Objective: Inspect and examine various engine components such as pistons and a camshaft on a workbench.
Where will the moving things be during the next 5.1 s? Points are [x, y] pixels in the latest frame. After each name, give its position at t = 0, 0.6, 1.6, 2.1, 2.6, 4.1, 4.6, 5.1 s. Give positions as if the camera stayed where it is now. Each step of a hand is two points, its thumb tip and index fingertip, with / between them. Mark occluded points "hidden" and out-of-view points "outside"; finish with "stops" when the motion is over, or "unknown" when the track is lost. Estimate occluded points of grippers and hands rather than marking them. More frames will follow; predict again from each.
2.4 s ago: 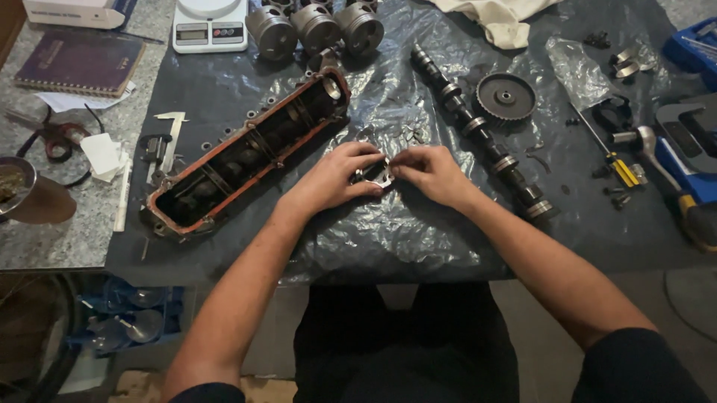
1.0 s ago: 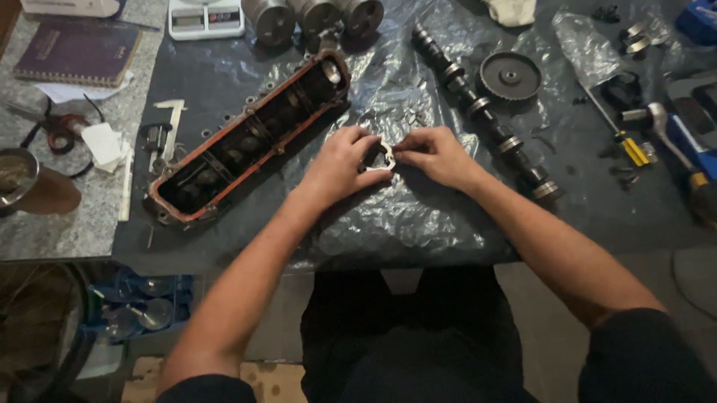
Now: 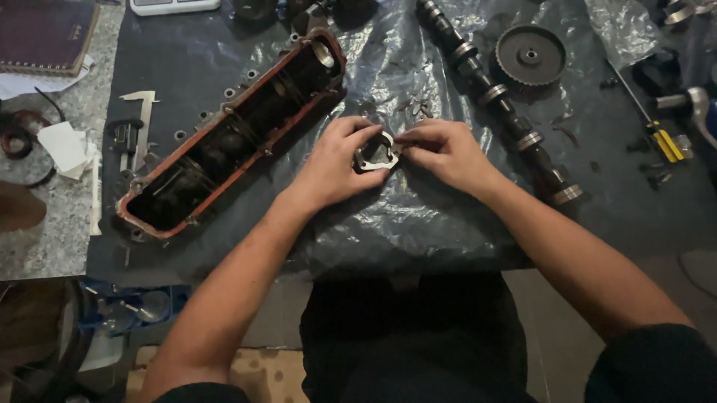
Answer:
right hand: [400, 154]/[395, 141] [407, 147]/[398, 136] [402, 145]/[399, 138] [405, 138]/[401, 132] [404, 141]/[401, 134] [403, 139]/[399, 129] stops

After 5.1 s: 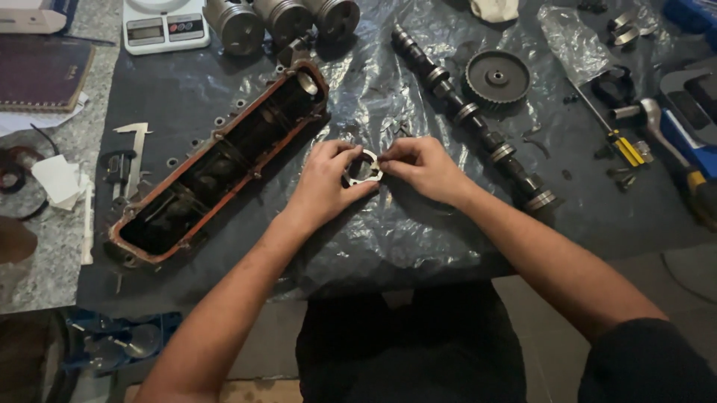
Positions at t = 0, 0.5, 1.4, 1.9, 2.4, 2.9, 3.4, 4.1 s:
small metal scraper blade: [380, 158] [381, 152] [391, 138] [377, 145] hidden hidden hidden hidden
right hand: [381, 167]/[377, 158] [384, 159]/[379, 151] [399, 152]/[390, 138] [389, 158]/[376, 143] [382, 166]/[374, 157] [384, 170]/[379, 162] stops

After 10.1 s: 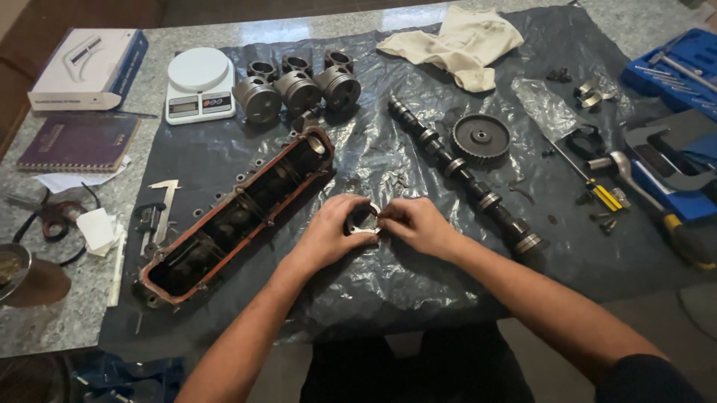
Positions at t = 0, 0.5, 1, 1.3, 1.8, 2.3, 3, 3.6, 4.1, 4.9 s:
small metal scraper blade: hidden hidden hidden hidden hidden [392, 194] [374, 210] [397, 190] [387, 209] [376, 215]
left hand: [375, 240]/[368, 200] [376, 241]/[369, 201] [375, 242]/[369, 202] [375, 240]/[369, 202] [376, 241]/[369, 202] [378, 244]/[370, 193] [379, 222]/[372, 212] [352, 200]/[343, 197] [344, 202]/[345, 176] [373, 241]/[362, 195]
right hand: [381, 223]/[380, 219] [387, 214]/[386, 208] [384, 220]/[383, 213] [385, 215]/[385, 209] [382, 222]/[383, 216] [395, 199]/[393, 187] [384, 217]/[374, 208] [406, 194]/[394, 185] [393, 212]/[382, 199] [381, 220]/[375, 214]

